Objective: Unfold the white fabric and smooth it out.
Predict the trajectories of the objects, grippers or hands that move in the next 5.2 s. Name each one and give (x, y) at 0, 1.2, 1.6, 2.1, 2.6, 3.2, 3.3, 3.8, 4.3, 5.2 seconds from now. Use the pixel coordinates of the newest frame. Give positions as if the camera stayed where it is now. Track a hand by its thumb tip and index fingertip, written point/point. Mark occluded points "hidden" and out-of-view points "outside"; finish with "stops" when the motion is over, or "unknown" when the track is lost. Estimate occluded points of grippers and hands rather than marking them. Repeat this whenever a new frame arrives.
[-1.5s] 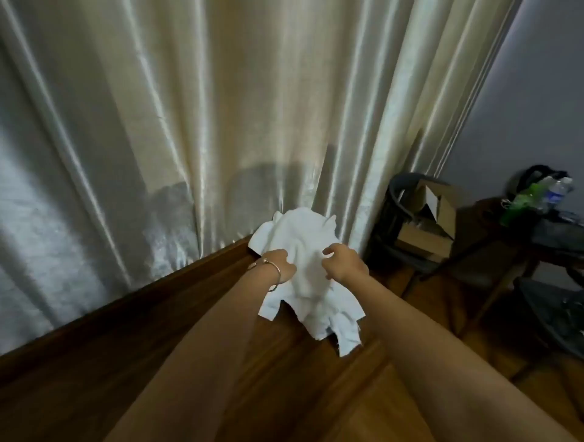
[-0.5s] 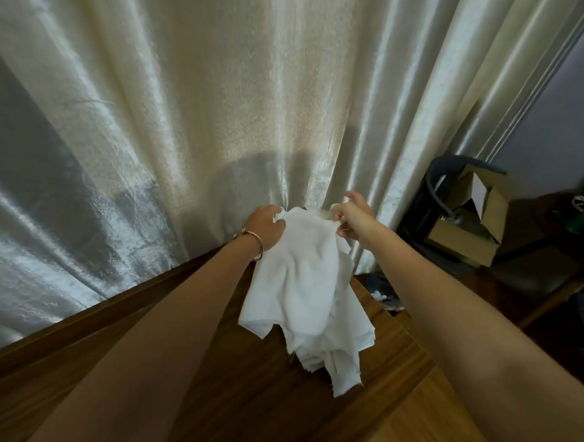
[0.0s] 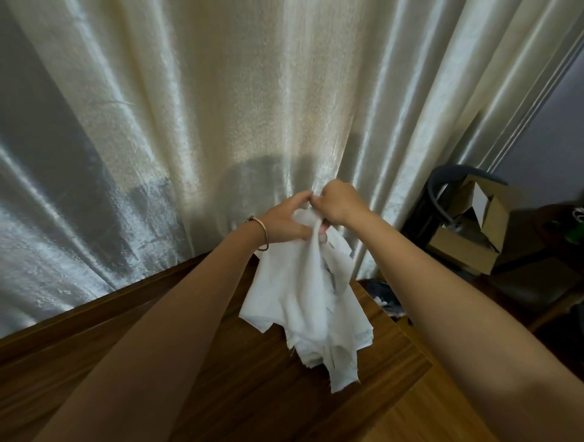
white cloth: (292, 273) (254, 248) (248, 265) (195, 301) (179, 324) (199, 311) (212, 293) (52, 374) outside outside
white cloth with loose thread: (339, 333) (316, 252) (291, 253) (252, 289) (220, 276) (236, 253) (248, 287) (124, 359) outside outside
white cloth: hidden hidden hidden (307, 239) (291, 246) (276, 178) (232, 208) (35, 279) outside outside
left hand: (314, 234)/(313, 192) (260, 172)/(251, 170) (284, 166)/(278, 169) (208, 186)/(196, 201) (193, 189)/(182, 208) (194, 170)/(193, 183) (182, 174)/(186, 182) outside outside outside
right hand: (313, 199)/(321, 212) (343, 155)/(342, 152) (278, 142)/(276, 162) (334, 226)/(334, 230) (303, 242)/(304, 219) (273, 131)/(270, 128) (219, 172)/(215, 164) outside/(7, 225) outside outside

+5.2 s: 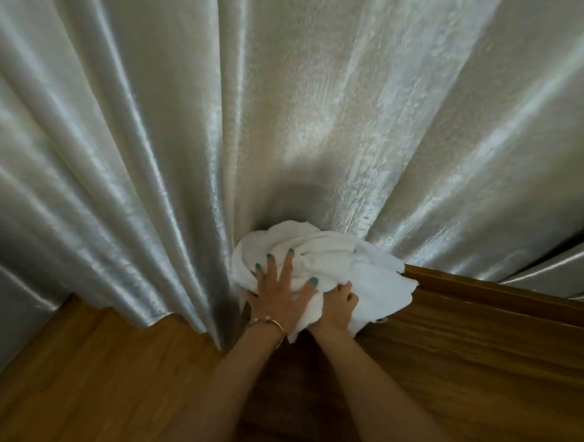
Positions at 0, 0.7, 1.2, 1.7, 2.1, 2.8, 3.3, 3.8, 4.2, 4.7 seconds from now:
white cloth with loose thread: (297, 237) (293, 231) hidden hidden hidden (297, 256) stops
white cloth: (333, 269) (328, 276) (318, 284) (309, 285) (315, 283) (356, 345) (385, 372) outside outside outside
left hand: (311, 277)/(289, 246) (305, 271)/(283, 238) (287, 273)/(276, 251) (313, 290)/(278, 254) (313, 294)/(286, 263) (302, 282)/(305, 301) (379, 259)/(405, 248) (570, 298)/(539, 304) outside unknown
right hand: (303, 290)/(314, 275) (354, 278)/(351, 234) (344, 279)/(333, 270) (320, 291)/(321, 264) (314, 278)/(338, 278) (366, 249)/(360, 254) (382, 261)/(372, 256) outside outside outside

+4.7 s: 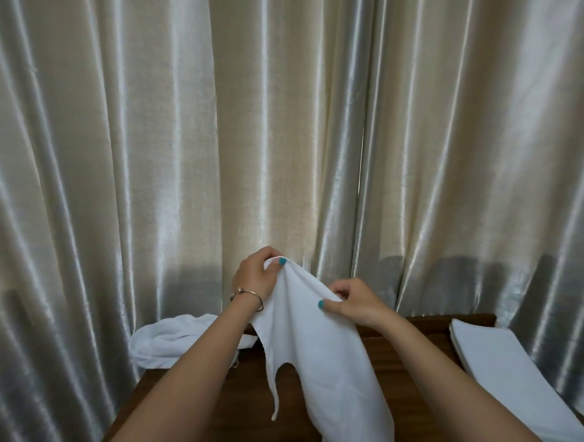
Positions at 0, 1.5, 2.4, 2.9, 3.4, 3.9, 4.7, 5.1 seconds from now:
white cloth: (319, 355) (282, 310) (291, 314) (322, 362) (333, 336) (327, 306) (324, 310) (322, 300)
left hand: (280, 257)/(283, 263) (175, 266)/(176, 266) (191, 268)/(188, 281) (261, 273)/(243, 276) (328, 258)/(334, 270) (327, 245)/(339, 241) (317, 241)/(326, 239) (319, 241)/(327, 238)
right hand: (321, 304)/(329, 308) (393, 285)/(381, 287) (409, 265)/(407, 273) (392, 273)/(395, 276) (333, 267)/(328, 270) (322, 242)/(336, 248) (322, 235)/(319, 238) (324, 227)/(332, 222)

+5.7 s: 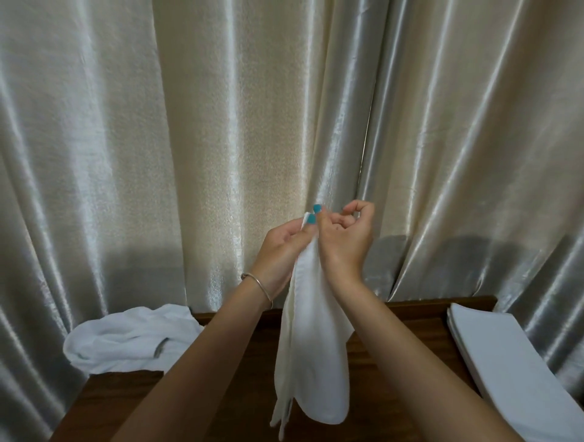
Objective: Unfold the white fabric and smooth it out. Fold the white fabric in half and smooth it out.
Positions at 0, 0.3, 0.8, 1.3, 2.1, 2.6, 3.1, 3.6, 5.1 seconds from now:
white cloth: (315, 328) (300, 310) (279, 285) (295, 283) (304, 306) (301, 299) (304, 401) outside (309, 436)
left hand: (315, 222)/(326, 226) (289, 215)/(300, 218) (229, 178)/(238, 182) (216, 206)/(221, 218) (214, 235)/(212, 254) (226, 248)/(229, 262) outside/(236, 441) (252, 408)/(246, 423) (246, 350)/(241, 346)
right hand: (320, 205)/(344, 209) (310, 217)/(317, 219) (340, 296)/(370, 301) (381, 242)/(381, 240) (390, 252)/(393, 237) (385, 252)/(392, 250) (408, 441)/(408, 434) (365, 424)/(368, 423) (351, 336)/(353, 331)

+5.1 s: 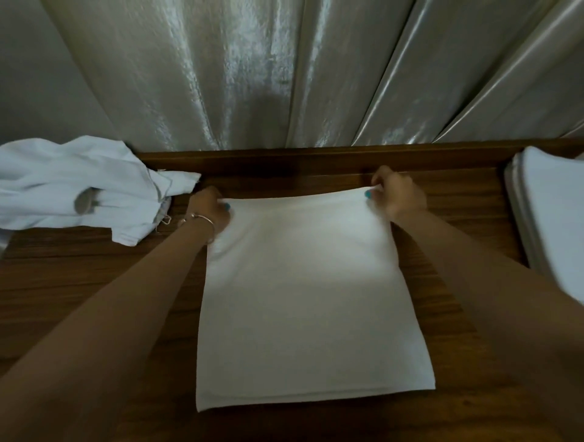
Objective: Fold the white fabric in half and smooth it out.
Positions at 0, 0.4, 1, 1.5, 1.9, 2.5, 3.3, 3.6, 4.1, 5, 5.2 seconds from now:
white cloth: (306, 296) (307, 302) (305, 296) (306, 295) (304, 290) (301, 296) (296, 285) (294, 279) (299, 297) (292, 252) (290, 254)
left hand: (223, 204)/(217, 197) (276, 240)/(272, 216) (271, 241)/(280, 213) (293, 278)/(283, 239) (315, 319)/(301, 269) (321, 429)/(331, 360) (264, 409)/(306, 349) (271, 377)/(276, 361) (207, 397)/(202, 397) (197, 237)/(194, 238) (200, 238)/(194, 238)
right hand: (372, 189)/(376, 183) (308, 227)/(311, 199) (338, 222)/(348, 196) (373, 256)/(377, 228) (343, 301)/(349, 266) (357, 410)/(348, 360) (407, 387)/(351, 348) (400, 371)/(366, 332) (433, 381)/(395, 343) (373, 220)/(374, 221) (366, 220)/(368, 218)

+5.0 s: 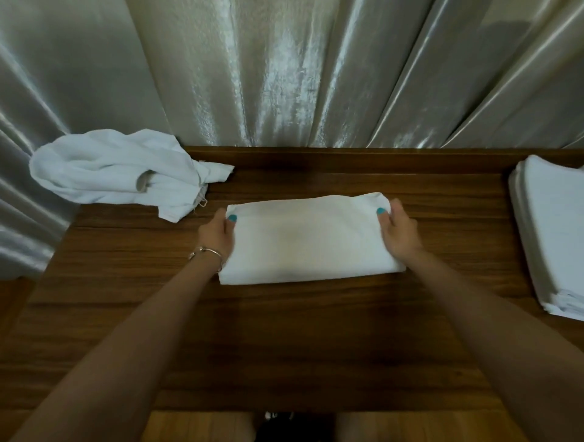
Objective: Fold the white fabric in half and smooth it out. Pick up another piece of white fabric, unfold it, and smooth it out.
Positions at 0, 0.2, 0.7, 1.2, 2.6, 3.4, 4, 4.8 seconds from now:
white cloth with loose thread: (153, 173) (153, 173) (153, 173) (153, 173) (153, 173) (149, 173) (143, 176) (192, 91)
white cloth: (308, 240) (306, 242) (309, 241) (309, 244) (321, 203) (339, 199) stops
left hand: (230, 216)/(226, 218) (231, 218)/(226, 219) (301, 234)/(296, 211) (303, 246)/(270, 215) (318, 195)/(290, 171) (136, 218)/(142, 221) (48, 207)/(45, 221) (112, 26)/outside
right hand: (382, 210)/(382, 212) (375, 212)/(378, 211) (306, 237)/(306, 212) (338, 231)/(359, 204) (350, 189)/(369, 167) (167, 192)/(175, 178) (92, 151)/(110, 142) outside

